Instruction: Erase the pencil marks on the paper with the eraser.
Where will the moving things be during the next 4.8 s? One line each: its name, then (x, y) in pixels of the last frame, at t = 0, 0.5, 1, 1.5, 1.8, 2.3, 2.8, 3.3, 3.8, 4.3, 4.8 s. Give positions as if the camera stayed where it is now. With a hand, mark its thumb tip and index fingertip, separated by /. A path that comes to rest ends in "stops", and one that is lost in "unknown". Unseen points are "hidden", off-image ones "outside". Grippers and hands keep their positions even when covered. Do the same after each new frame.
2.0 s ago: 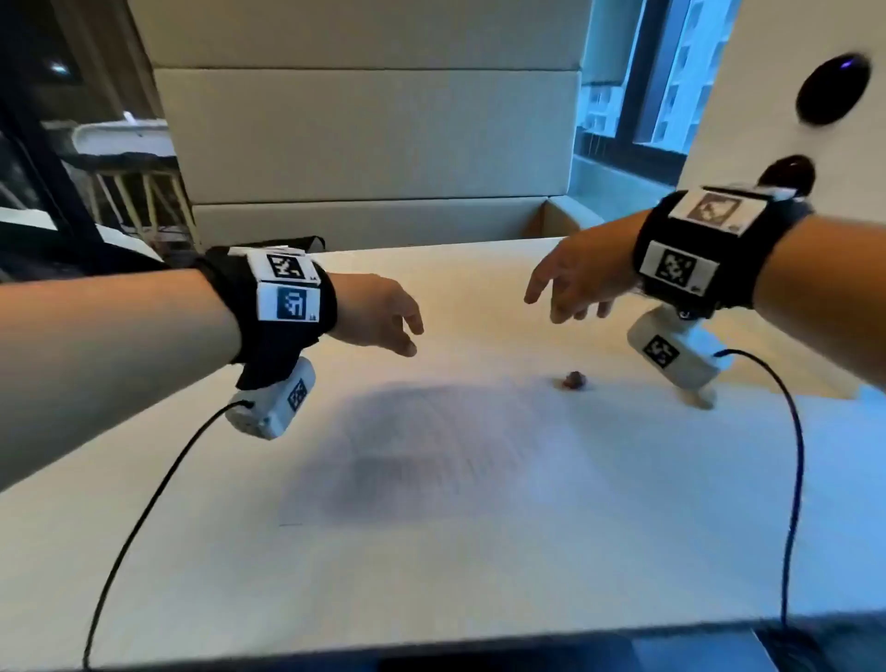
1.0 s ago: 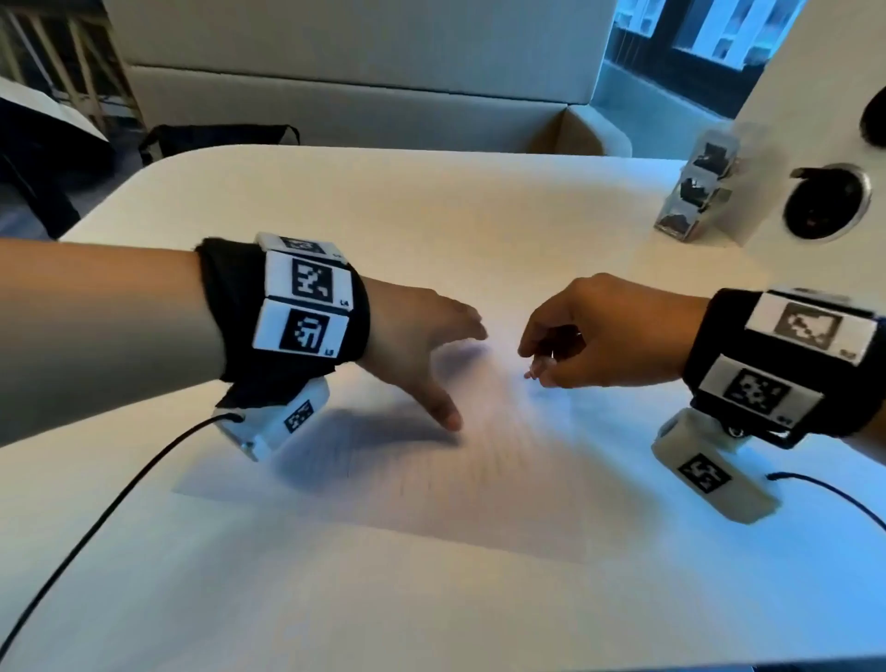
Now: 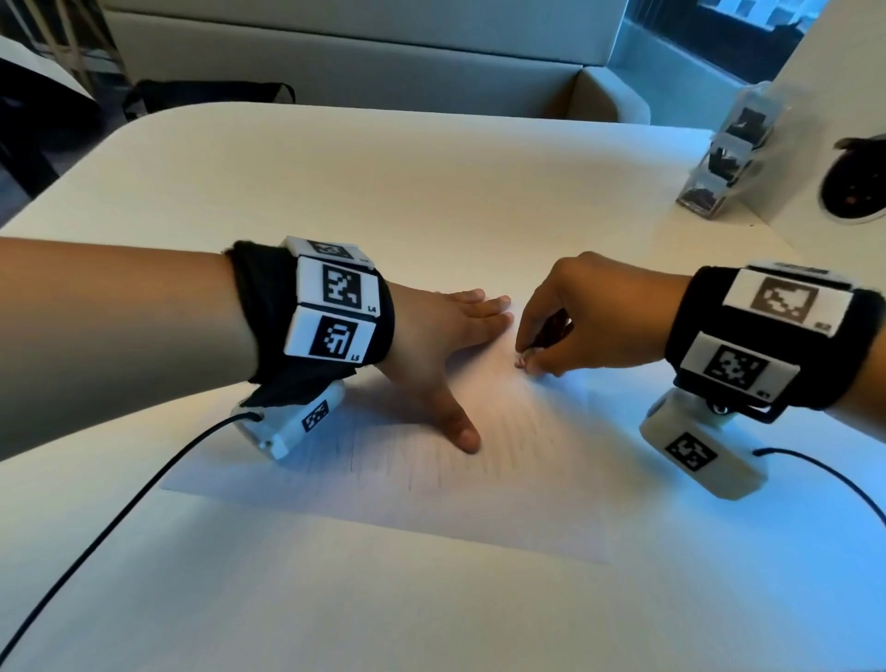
small pink eraser: (522, 360) (512, 338) (511, 298) (501, 325) (491, 333) (492, 323) (503, 326) (506, 330) (510, 361) (513, 379) (522, 353)
left hand: (480, 440)/(506, 306) (478, 440)/(492, 291) (478, 443)/(494, 291) (455, 441)/(495, 294) (456, 437)/(487, 292) (457, 436)/(490, 292) (455, 434)/(485, 286) stops
right hand: (520, 359)/(514, 350) (510, 337)/(511, 335) (509, 297)/(493, 298) (500, 327)/(492, 320) (492, 334)/(488, 323) (487, 329)/(488, 319) (497, 334)/(496, 323) (499, 339)/(496, 325) (506, 369)/(500, 355) (507, 384)/(502, 370) (513, 363)/(510, 347)

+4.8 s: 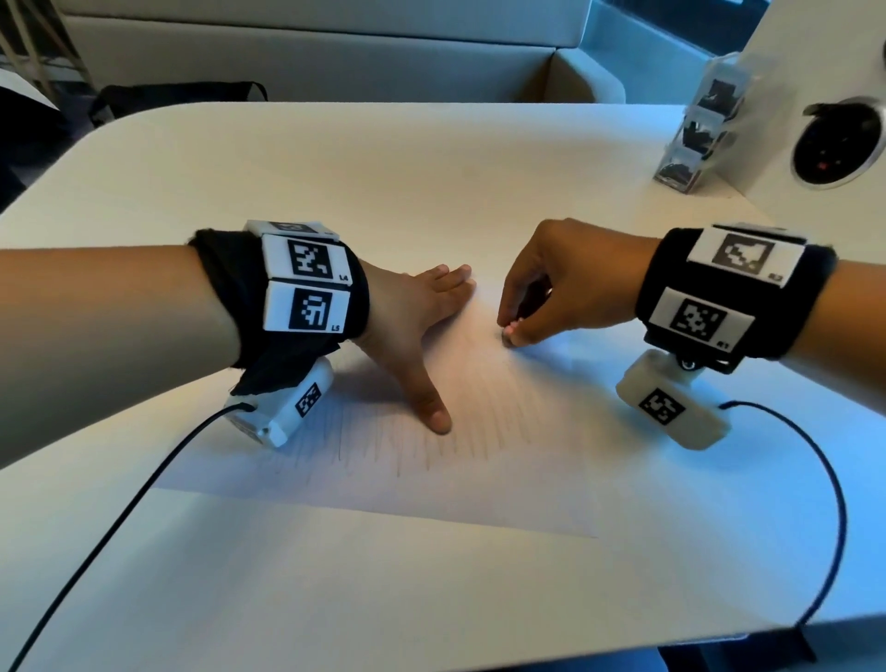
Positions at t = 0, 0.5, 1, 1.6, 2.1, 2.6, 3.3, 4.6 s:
small pink eraser: (507, 335) (509, 343) (517, 386) (520, 404) (518, 378) (521, 347) (558, 342) (517, 380)
white paper sheet with pencil marks: (401, 403) (401, 403) (401, 403) (401, 403) (401, 403) (401, 399) (452, 379) (433, 385)
left hand: (446, 424)/(466, 275) (449, 427)/(466, 275) (456, 427)/(469, 275) (458, 428)/(468, 274) (456, 426)/(470, 275) (447, 427)/(475, 277) (507, 455)/(510, 317) (493, 456)/(524, 310)
right hand: (499, 346)/(495, 331) (505, 353)/(501, 337) (513, 391)/(505, 378) (514, 410)/(506, 396) (510, 388)/(507, 373) (519, 354)/(502, 335) (552, 352)/(540, 340) (508, 391)/(511, 383)

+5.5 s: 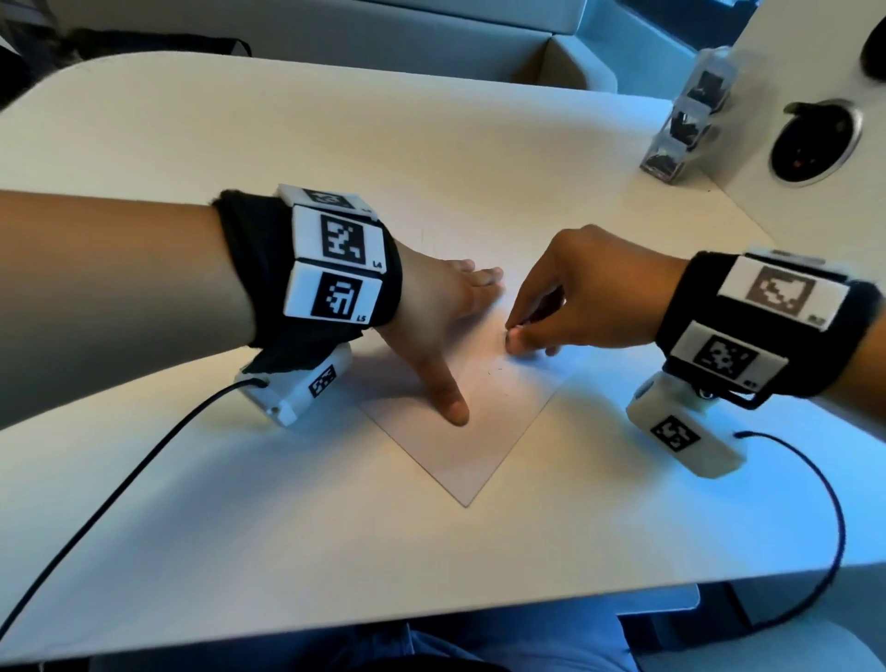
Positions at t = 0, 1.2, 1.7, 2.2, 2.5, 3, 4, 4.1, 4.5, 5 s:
small pink eraser: (509, 337) (527, 338) (523, 354) (528, 358) (531, 361) (523, 309) (476, 384) (482, 367) (497, 341) (496, 373)
white paper sheet with pencil marks: (417, 337) (417, 337) (417, 337) (417, 337) (417, 337) (403, 347) (404, 354) stops
left hand: (465, 413)/(500, 273) (463, 415)/(499, 273) (458, 417)/(499, 273) (457, 418)/(497, 277) (454, 420)/(498, 280) (457, 430)/(496, 283) (452, 442)/(500, 302) (445, 442)/(496, 295) (441, 432)/(489, 282) (440, 434)/(494, 280)
right hand: (506, 345)/(504, 339) (521, 349)/(520, 341) (518, 363)/(517, 355) (524, 365)/(523, 357) (529, 370)/(527, 363) (507, 320)/(509, 314) (473, 382)/(477, 382) (478, 368)/(482, 369) (489, 348)/(493, 348) (489, 381)/(494, 379)

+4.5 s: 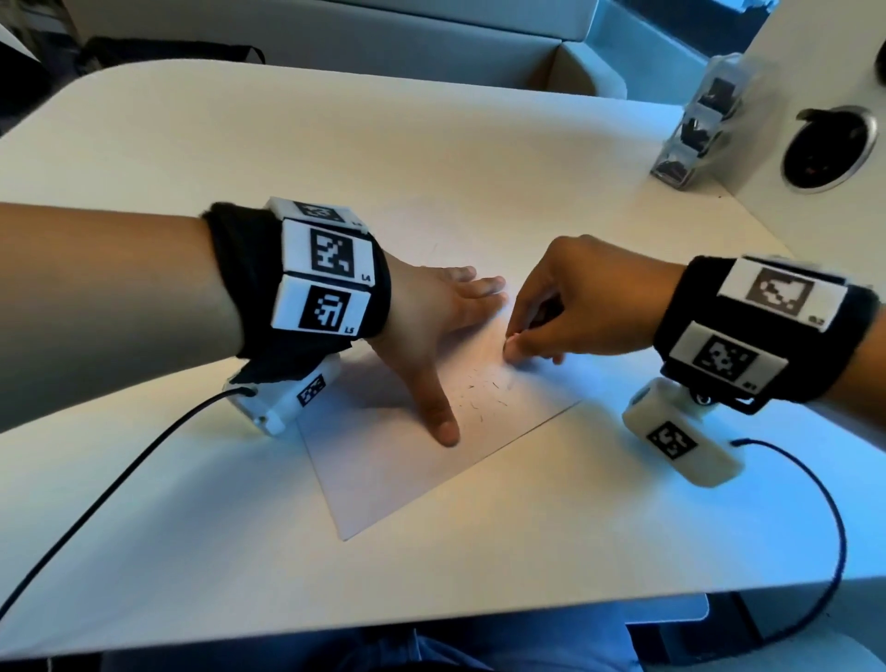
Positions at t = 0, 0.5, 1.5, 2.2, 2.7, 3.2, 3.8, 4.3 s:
small pink eraser: (509, 345) (508, 376) (512, 329) (514, 337) (511, 356) (513, 365) (506, 350) (488, 352)
left hand: (454, 435)/(501, 286) (453, 436)/(505, 284) (453, 438)/(502, 291) (448, 435)/(497, 280) (449, 436)/(497, 277) (448, 436)/(497, 281) (453, 441)/(501, 286) (480, 439)/(512, 304)
right hand: (502, 351)/(505, 352) (502, 384)/(506, 383) (501, 331)/(513, 334) (503, 342)/(513, 343) (504, 364)/(512, 363) (508, 367)/(515, 368) (496, 357)/(506, 357) (485, 357)/(489, 353)

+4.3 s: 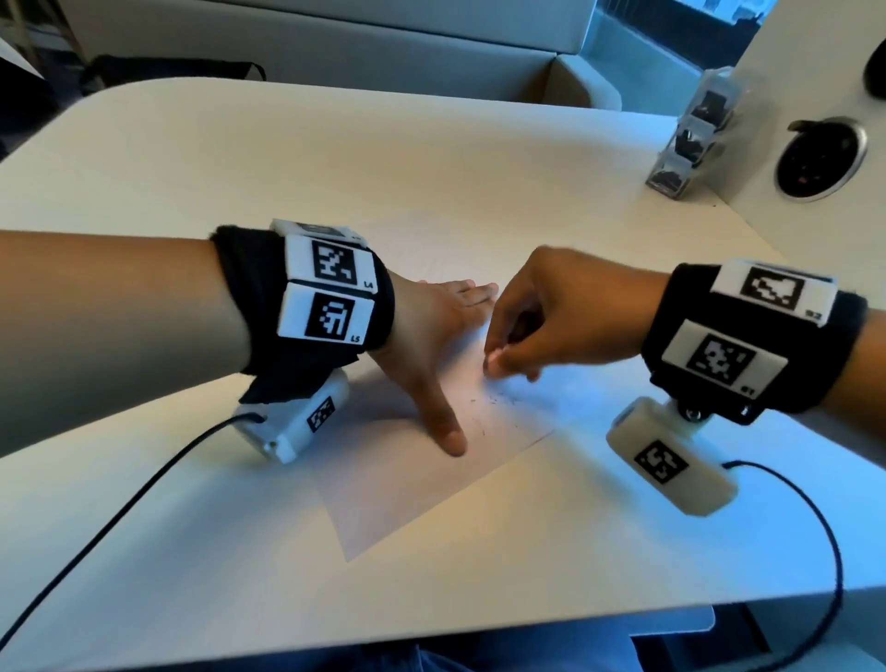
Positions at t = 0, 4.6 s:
small pink eraser: (489, 364) (486, 341)
left hand: (482, 452)/(512, 315) (486, 432)/(485, 293)
right hand: (485, 369)/(489, 365) (478, 343)/(495, 346)

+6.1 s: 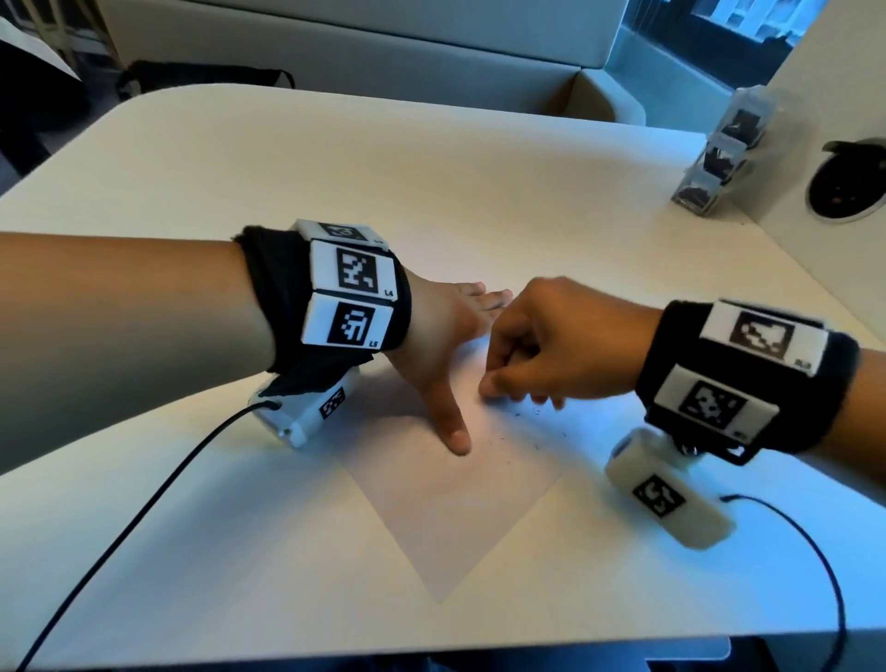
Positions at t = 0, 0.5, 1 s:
small pink eraser: (486, 385) (486, 411) (510, 372)
right hand: (481, 382)/(501, 385) (483, 402)/(501, 402) (503, 372)/(519, 374)

